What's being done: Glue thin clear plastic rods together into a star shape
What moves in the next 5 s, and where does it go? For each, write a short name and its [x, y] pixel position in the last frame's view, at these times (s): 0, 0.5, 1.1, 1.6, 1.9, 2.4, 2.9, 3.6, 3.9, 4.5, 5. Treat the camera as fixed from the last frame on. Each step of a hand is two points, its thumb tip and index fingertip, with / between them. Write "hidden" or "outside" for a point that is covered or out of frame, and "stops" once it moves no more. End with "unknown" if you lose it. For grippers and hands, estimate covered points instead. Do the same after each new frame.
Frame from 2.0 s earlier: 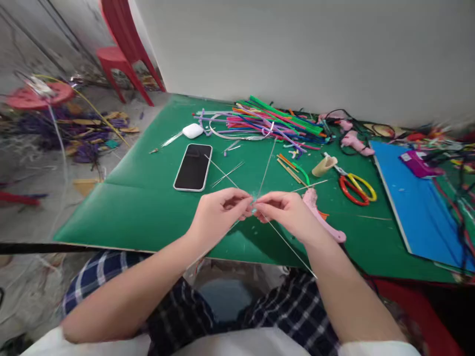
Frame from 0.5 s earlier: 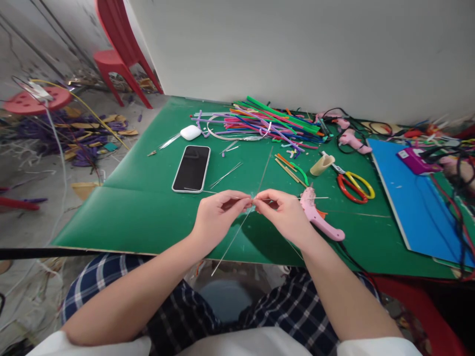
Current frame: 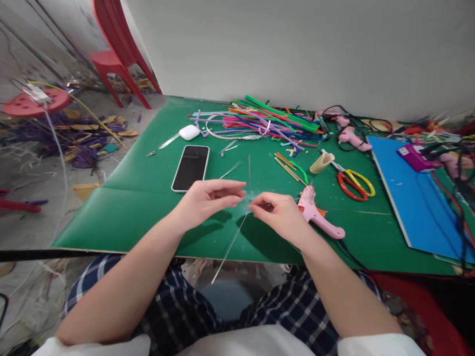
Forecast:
star of thin clear plastic rods: [249, 206] [245, 207] [250, 202] [249, 201] [248, 201] [249, 201] [251, 199] [250, 202] [251, 201] [258, 194] [247, 203]
left hand: [241, 199]/[244, 185] [247, 202]/[245, 202] [251, 204]/[254, 192] [250, 200]/[249, 197] [251, 202]/[249, 201] [252, 203]/[250, 203] [251, 204]/[249, 186] [252, 206]/[252, 204] [251, 203]/[250, 204] [266, 217]/[265, 231] [248, 195]/[251, 194]
right hand: [251, 207]/[249, 211] [246, 212]/[245, 217] [253, 201]/[248, 203] [252, 202]/[248, 200] [252, 201]/[246, 203] [252, 201]/[249, 204] [258, 195]/[255, 198] [252, 200]/[251, 204] [253, 198]/[253, 202] [256, 190]/[257, 197] [251, 208]/[244, 202]

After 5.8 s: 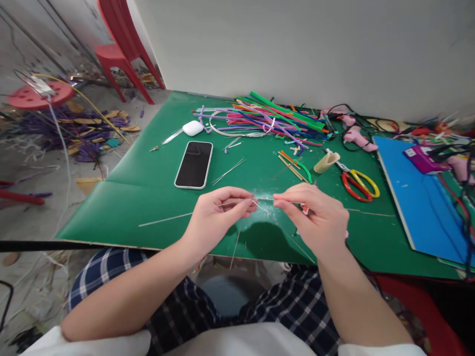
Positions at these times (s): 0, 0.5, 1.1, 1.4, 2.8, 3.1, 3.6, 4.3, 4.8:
star of thin clear plastic rods: [258, 202] [261, 205] [260, 209] [260, 209] [261, 208] [262, 212] [261, 215] [259, 195] [265, 205]
left hand: [254, 200]/[252, 199] [256, 205]/[254, 203] [257, 210]/[257, 208] [258, 209]/[257, 208] [259, 209]/[256, 209] [260, 215]/[258, 217] [259, 216]/[254, 219] [258, 202]/[258, 193] [265, 214]/[268, 206]
right hand: [274, 202]/[272, 203] [265, 205]/[265, 207] [264, 208]/[264, 214] [263, 208]/[264, 213] [268, 208]/[266, 216] [267, 213]/[269, 219] [266, 214]/[265, 221] [269, 194]/[263, 196] [271, 197]/[266, 202]

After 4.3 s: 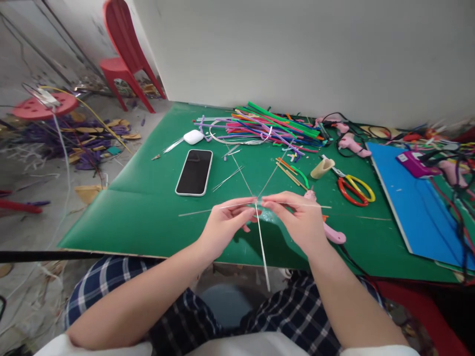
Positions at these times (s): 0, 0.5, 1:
star of thin clear plastic rods: [257, 202] [263, 212] [248, 204]
left hand: [256, 209]/[257, 200] [263, 220]/[266, 212] [243, 206]/[241, 202]
right hand: [266, 201]/[261, 202] [268, 203]/[264, 208] [290, 217]/[282, 192]

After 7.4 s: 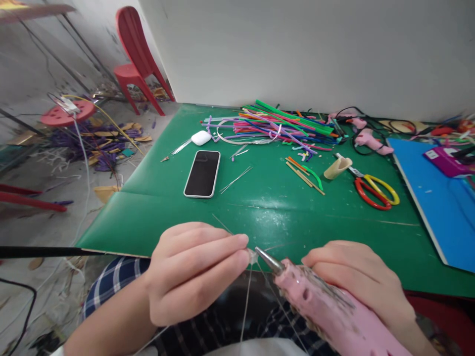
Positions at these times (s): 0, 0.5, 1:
pink hot glue gun: [330, 311] [328, 314] [349, 313]
right hand: [328, 291]/[310, 279] [333, 291]/[311, 285] [338, 296]/[323, 287]

